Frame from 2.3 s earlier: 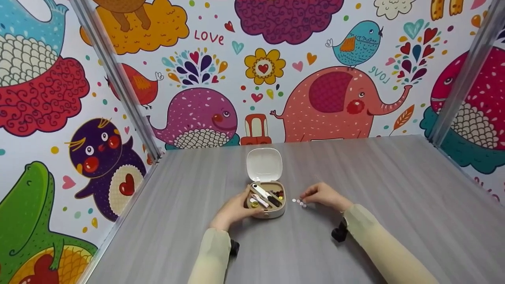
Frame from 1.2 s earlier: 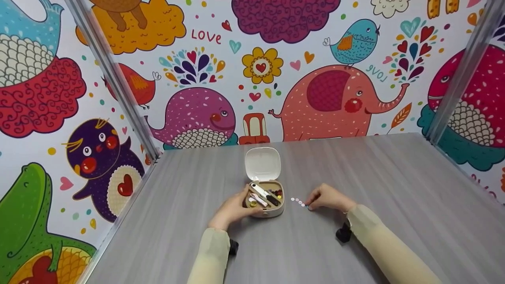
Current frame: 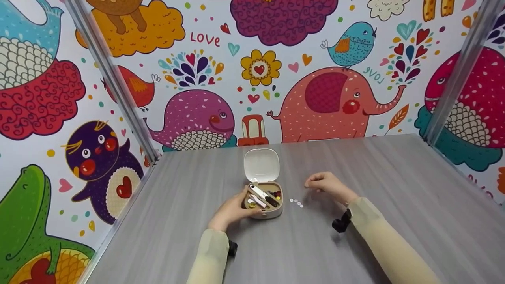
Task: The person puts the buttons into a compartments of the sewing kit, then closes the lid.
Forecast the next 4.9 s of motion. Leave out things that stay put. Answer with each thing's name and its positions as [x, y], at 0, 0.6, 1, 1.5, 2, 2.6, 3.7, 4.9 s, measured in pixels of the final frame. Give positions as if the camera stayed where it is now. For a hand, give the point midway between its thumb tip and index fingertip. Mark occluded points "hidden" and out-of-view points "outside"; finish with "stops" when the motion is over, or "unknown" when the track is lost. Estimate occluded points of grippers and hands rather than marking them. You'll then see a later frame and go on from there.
small blue button: [305, 188] [304, 182] [299, 182] [292, 184] [284, 184] [280, 186] [272, 191] [270, 191]
right hand: [305, 189] [303, 185] [298, 184] [291, 186] [284, 186] [278, 189] [272, 192] [271, 193]

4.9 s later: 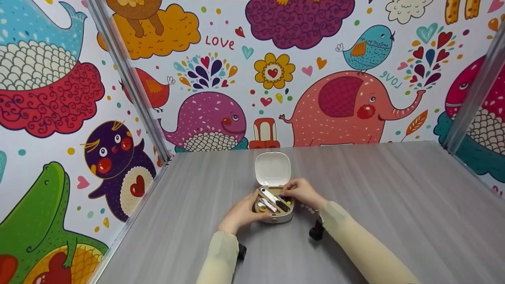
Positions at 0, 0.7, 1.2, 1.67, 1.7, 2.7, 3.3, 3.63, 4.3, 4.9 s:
small white button: [312, 211] [312, 211] [312, 211] [311, 212] [311, 212] [315, 208] [315, 208] [315, 207] [317, 199] [315, 187]
right hand: [282, 197] [295, 192] [308, 205] [313, 213] [313, 214] [315, 210] [315, 211] [316, 212] [318, 204] [315, 191]

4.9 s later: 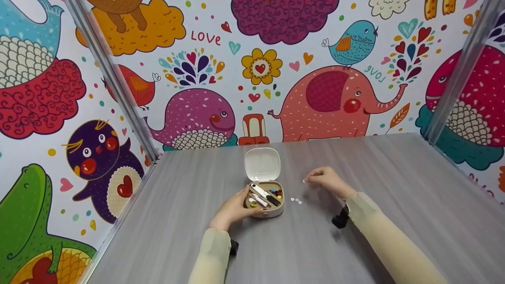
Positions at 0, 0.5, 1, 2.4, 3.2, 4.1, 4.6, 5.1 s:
small white button: [305, 181] [302, 174] [295, 178] [278, 188] stops
right hand: [305, 184] [302, 176] [295, 181] [279, 190] [278, 192] [280, 189] [295, 191] [300, 203]

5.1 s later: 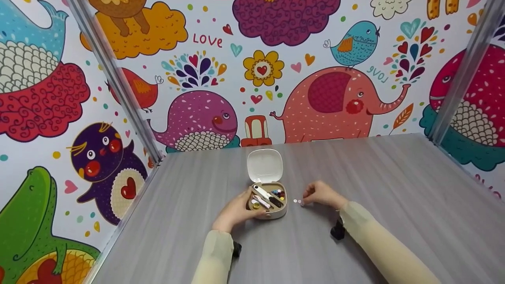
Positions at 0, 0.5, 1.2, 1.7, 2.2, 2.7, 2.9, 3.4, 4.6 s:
small white button: [302, 204] [303, 203] [305, 202] [312, 196] [309, 186] [309, 182] [309, 184] [302, 187] [283, 185]
right hand: [303, 204] [302, 204] [306, 204] [311, 197] [309, 188] [309, 185] [308, 187] [302, 190] [281, 188]

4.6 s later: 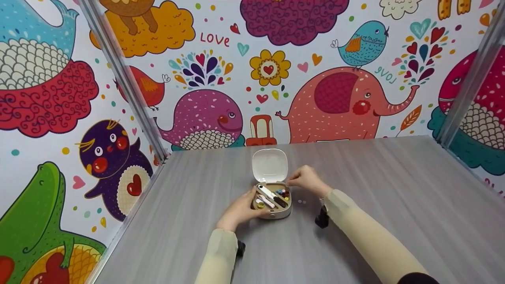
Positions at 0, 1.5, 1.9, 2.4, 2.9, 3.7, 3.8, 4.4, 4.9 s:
small white button: [304, 201] [304, 201] [304, 201] [304, 201] [304, 201] [303, 202] [304, 202] [310, 199] [311, 189]
right hand: [286, 188] [282, 191] [282, 192] [285, 189] [300, 196] [304, 206] [304, 206] [311, 201] [311, 191]

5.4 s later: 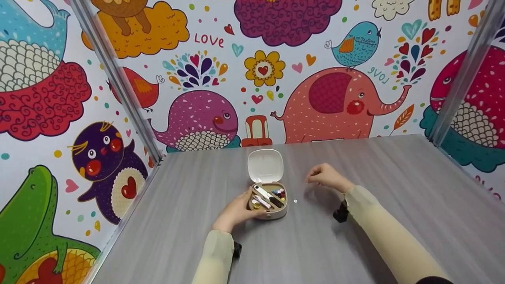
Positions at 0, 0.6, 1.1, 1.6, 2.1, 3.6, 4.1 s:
small white button: [307, 182] [306, 182] [302, 184] [296, 186] [289, 186] [274, 188] [272, 189]
right hand: [306, 185] [305, 184] [302, 187] [296, 188] [290, 188] [274, 191] [272, 192]

